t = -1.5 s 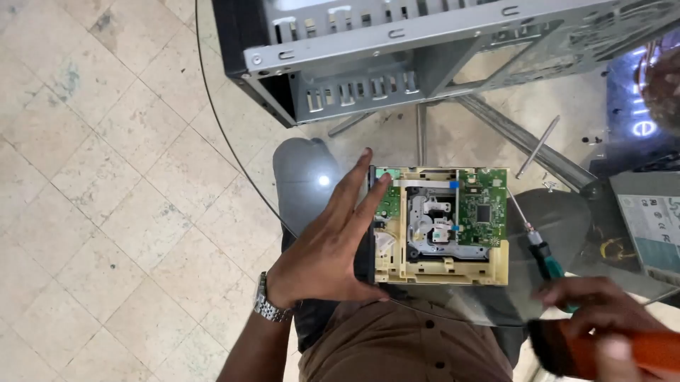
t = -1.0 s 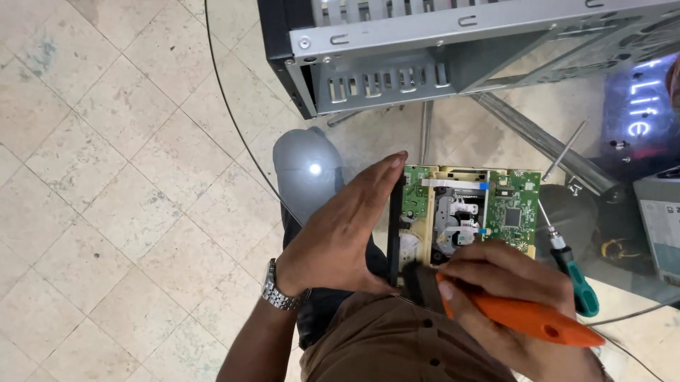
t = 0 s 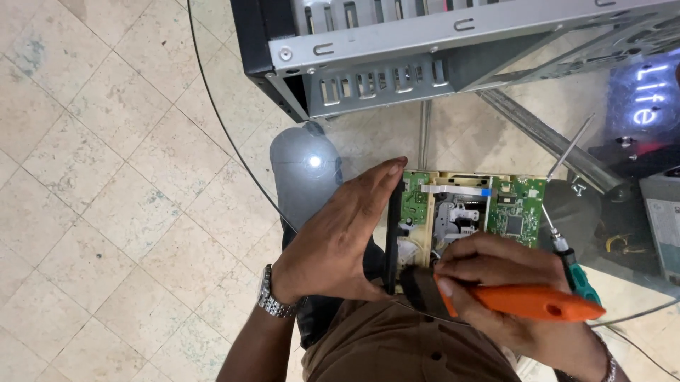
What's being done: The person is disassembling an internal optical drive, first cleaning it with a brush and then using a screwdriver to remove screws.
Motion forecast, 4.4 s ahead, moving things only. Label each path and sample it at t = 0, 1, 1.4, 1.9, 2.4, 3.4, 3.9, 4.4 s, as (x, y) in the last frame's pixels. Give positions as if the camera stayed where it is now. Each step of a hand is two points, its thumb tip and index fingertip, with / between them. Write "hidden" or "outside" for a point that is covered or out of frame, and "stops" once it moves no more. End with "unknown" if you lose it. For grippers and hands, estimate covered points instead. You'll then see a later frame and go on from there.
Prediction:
opened optical drive: (464, 228) (463, 235) (469, 238) (476, 240) (485, 242) (486, 238) (490, 246) (491, 242)
orange-handled brush: (494, 298) (422, 316) (421, 319) (569, 280) (572, 262) (589, 262) (608, 271) (494, 339)
left hand: (406, 311)/(395, 173) (405, 313)/(402, 177) (407, 312)/(402, 176) (426, 323)/(437, 190) (476, 285)/(501, 239) (496, 281)/(532, 211) (528, 279)/(575, 196) (512, 273)/(574, 205)
right hand: (442, 282)/(440, 287) (450, 313)/(412, 254) (451, 310)/(412, 256) (539, 268)/(556, 279) (544, 253)/(581, 284) (561, 251)/(599, 290) (578, 252)/(584, 279) (498, 320)/(497, 285)

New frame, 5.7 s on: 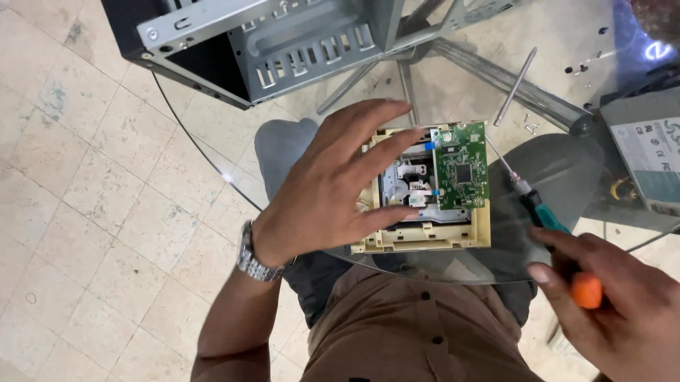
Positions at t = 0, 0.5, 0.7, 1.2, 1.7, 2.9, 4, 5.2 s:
opened optical drive: (418, 189) (413, 187) (413, 185) (415, 187) (414, 185) (419, 186) (349, 155) (431, 198)
orange-handled brush: (582, 286) (476, 268) (472, 271) (472, 271) (474, 269) (511, 261) (437, 260) hidden
left hand: (423, 216)/(423, 128) (430, 248)/(409, 186) (428, 243)/(415, 186) (430, 248)/(431, 194) (430, 248)/(419, 190) (402, 228)/(387, 180) (331, 249)/(310, 189) (439, 299)/(426, 212)
right hand: (537, 271)/(537, 232) (453, 265)/(476, 220) (450, 257)/(473, 235) (454, 265)/(469, 234) (454, 261)/(472, 232) (480, 242)/(501, 228) (425, 279)/(434, 240) (464, 226)/(484, 209)

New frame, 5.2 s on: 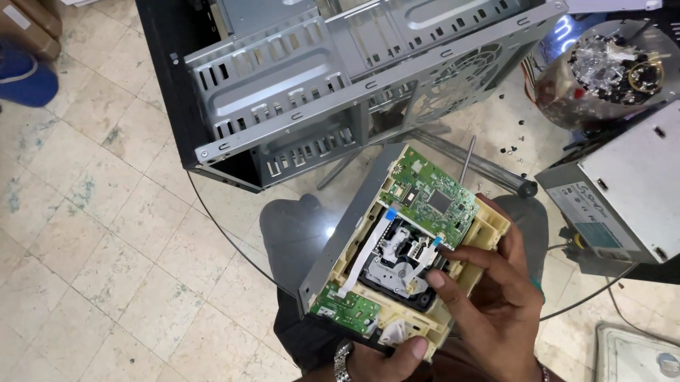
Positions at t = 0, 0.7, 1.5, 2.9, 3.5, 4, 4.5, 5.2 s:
opened optical drive: (404, 253) (413, 260) (415, 259) (415, 262) (412, 255) (409, 253) (403, 253) (403, 255)
left hand: (420, 337)/(403, 265) (427, 346)/(408, 264) (427, 344)/(408, 266) (434, 350)/(422, 274) (432, 339)/(394, 267) (430, 339)/(402, 264) (421, 335)/(399, 268) (420, 331)/(381, 260)
right hand: (431, 273)/(443, 258) (447, 268)/(462, 248) (442, 280)/(451, 257) (452, 272)/(464, 252) (460, 246)/(470, 229) (441, 262)/(450, 249) (427, 276)/(436, 255) (429, 274)/(457, 271)

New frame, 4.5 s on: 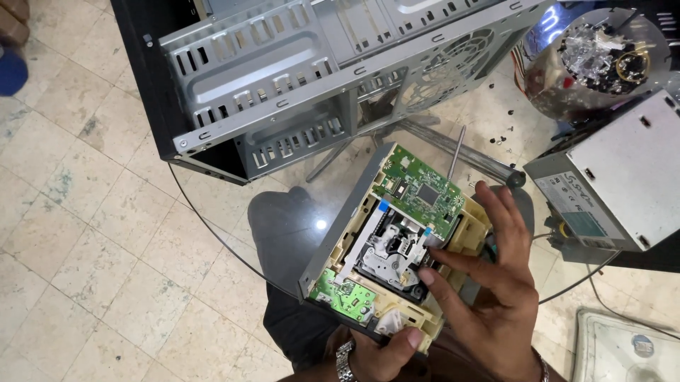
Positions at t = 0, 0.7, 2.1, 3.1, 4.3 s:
opened optical drive: (395, 246) (396, 247) (395, 247) (334, 246) (341, 225)
green-handled screwdriver: (491, 250) (491, 250) (491, 250) (496, 235) (508, 231)
left hand: (413, 328)/(391, 261) (413, 325)/(373, 253) (415, 326)/(364, 268) (353, 305)/(339, 303) (331, 256)/(261, 228)
right hand: (420, 269)/(429, 248) (422, 267)/(450, 264) (436, 243)/(453, 226) (491, 237)/(493, 230) (529, 240)/(513, 231)

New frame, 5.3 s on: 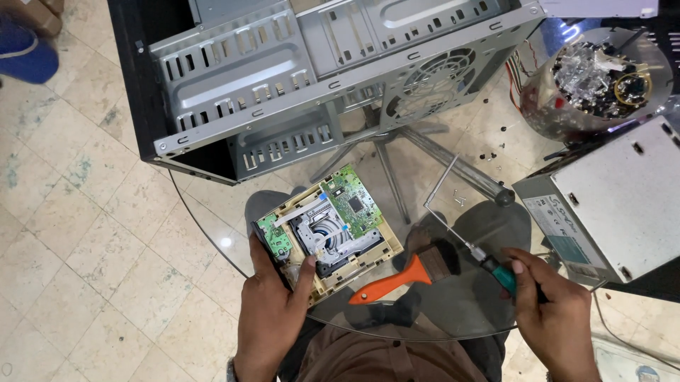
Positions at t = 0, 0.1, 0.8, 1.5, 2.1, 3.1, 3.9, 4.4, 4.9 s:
green-handled screwdriver: (489, 263) (488, 264) (502, 283) (507, 284) (554, 314) (520, 327) (475, 332) (488, 311) (480, 303)
long metal screwdriver bit: (441, 181) (440, 182) (439, 197) (435, 199) (431, 202) stops
left hand: (310, 261)/(248, 232) (307, 260)/(234, 235) (430, 241)/(436, 236) (439, 246)/(434, 256) (440, 306)/(430, 316) (432, 339)/(425, 335) (431, 340)/(423, 332) (418, 331)/(424, 320) (422, 319)/(429, 310)
right hand: (520, 268)/(507, 252) (520, 269)/(509, 251) (535, 289)/(522, 267) (538, 288)/(525, 266) (640, 297)/(645, 272) (580, 311)/(569, 293) (524, 321)/(541, 266) (444, 317)/(442, 272) (436, 311)/(428, 274)

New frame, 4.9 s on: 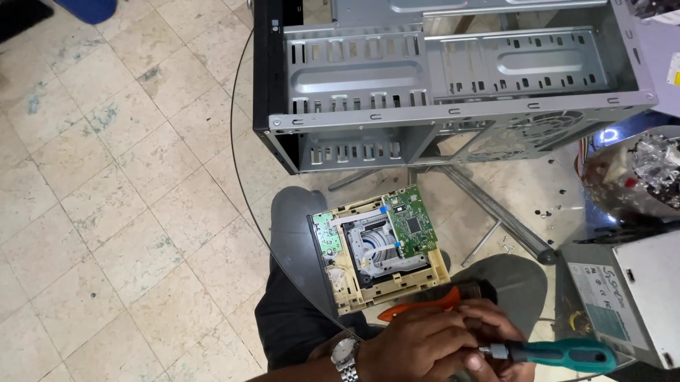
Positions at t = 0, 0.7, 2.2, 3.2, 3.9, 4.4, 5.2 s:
green-handled screwdriver: (526, 352) (523, 357) (522, 355) (531, 347) (488, 315) (468, 300) (448, 315)
left hand: (473, 354)/(476, 346) (477, 358)/(463, 351) (475, 359)/(468, 353) (321, 239)/(317, 216) (329, 260)/(322, 227) (328, 252)/(325, 232) (329, 251)/(326, 233)
right hand: (470, 349)/(462, 310) (492, 352)/(463, 315) (504, 364)/(489, 311) (493, 327)/(508, 317) (461, 306)/(499, 291) (432, 299)/(478, 276) (460, 324)/(495, 312)

